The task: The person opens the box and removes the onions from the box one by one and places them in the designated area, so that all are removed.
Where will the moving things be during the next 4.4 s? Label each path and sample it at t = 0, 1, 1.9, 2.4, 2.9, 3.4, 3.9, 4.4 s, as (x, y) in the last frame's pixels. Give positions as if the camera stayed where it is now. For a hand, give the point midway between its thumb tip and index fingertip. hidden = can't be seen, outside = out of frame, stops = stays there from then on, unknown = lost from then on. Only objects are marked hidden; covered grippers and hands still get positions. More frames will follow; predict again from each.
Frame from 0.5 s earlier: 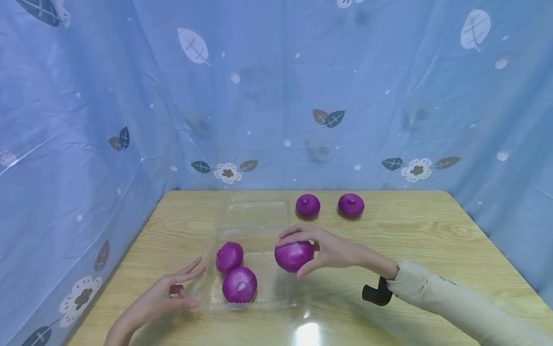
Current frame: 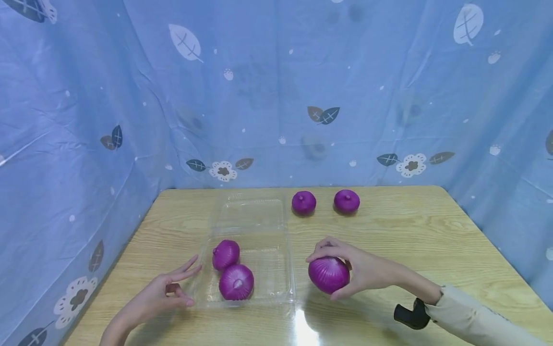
purple onion: (328, 274) (350, 263) (370, 245) (382, 228) (388, 212) (389, 201) (386, 200) (382, 203)
right hand: (320, 280) (351, 257) (370, 250) (381, 231) (386, 213) (387, 198) (387, 198) (384, 201)

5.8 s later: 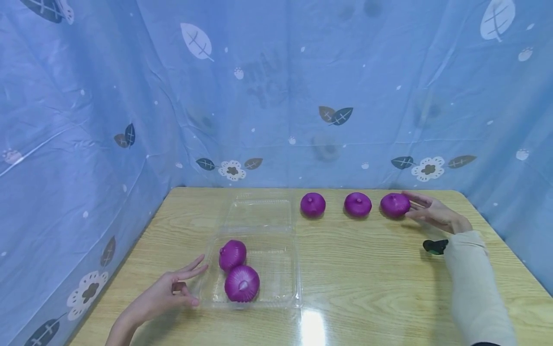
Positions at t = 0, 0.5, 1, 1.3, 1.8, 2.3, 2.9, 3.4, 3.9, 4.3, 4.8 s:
purple onion: (242, 284) (242, 284) (242, 284) (242, 284) (242, 284) (242, 284) (242, 284) (243, 284) (243, 285) (253, 284) (260, 275)
right hand: (409, 205) (428, 194) (407, 192) (366, 207) (306, 239) (258, 266) (241, 278) (250, 285) (234, 283) (246, 288) (255, 278)

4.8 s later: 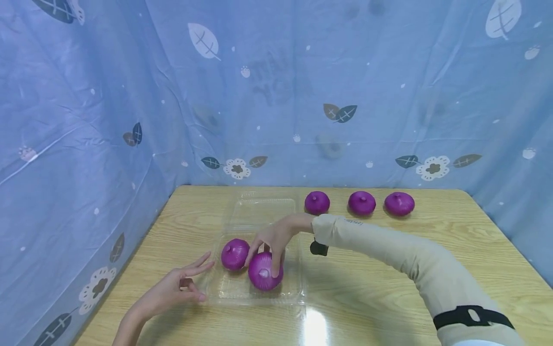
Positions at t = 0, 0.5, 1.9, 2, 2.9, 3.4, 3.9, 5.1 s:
purple onion: (265, 271) (279, 258) (335, 288) (336, 289) (345, 281) (335, 249) (330, 240) (329, 246)
right hand: (261, 274) (277, 262) (332, 292) (333, 290) (345, 285) (334, 251) (328, 239) (327, 247)

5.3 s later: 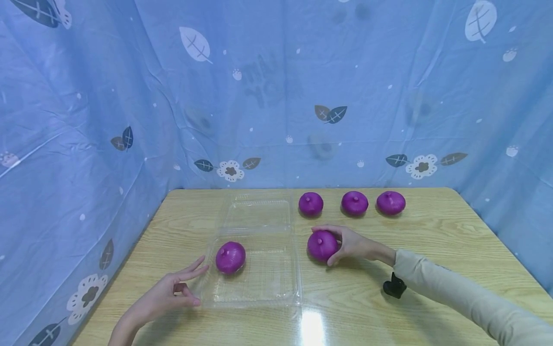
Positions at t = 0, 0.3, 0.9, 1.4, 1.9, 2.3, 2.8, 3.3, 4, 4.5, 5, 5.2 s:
purple onion: (230, 258) (230, 258) (230, 258) (230, 258) (230, 258) (230, 258) (230, 258) (230, 258) (230, 258) (231, 261) (260, 275) (269, 284)
right hand: (322, 247) (325, 246) (330, 241) (328, 238) (330, 237) (343, 224) (306, 231) (258, 235) (214, 251) (207, 253) (249, 277) (262, 291)

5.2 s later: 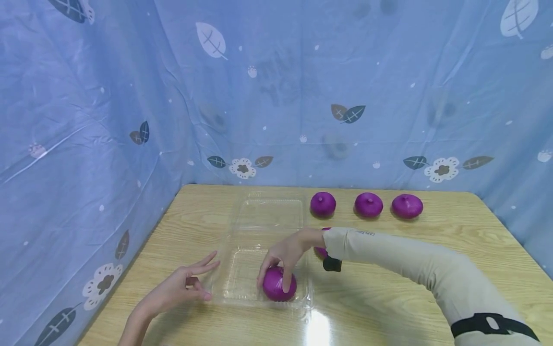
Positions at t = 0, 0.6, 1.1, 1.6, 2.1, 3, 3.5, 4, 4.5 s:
purple onion: (279, 284) (290, 268) (303, 272) (331, 281) (364, 282) (372, 255) (373, 249) (382, 249) (382, 247)
right hand: (272, 291) (275, 276) (292, 282) (324, 287) (364, 283) (375, 256) (377, 249) (384, 248) (384, 246)

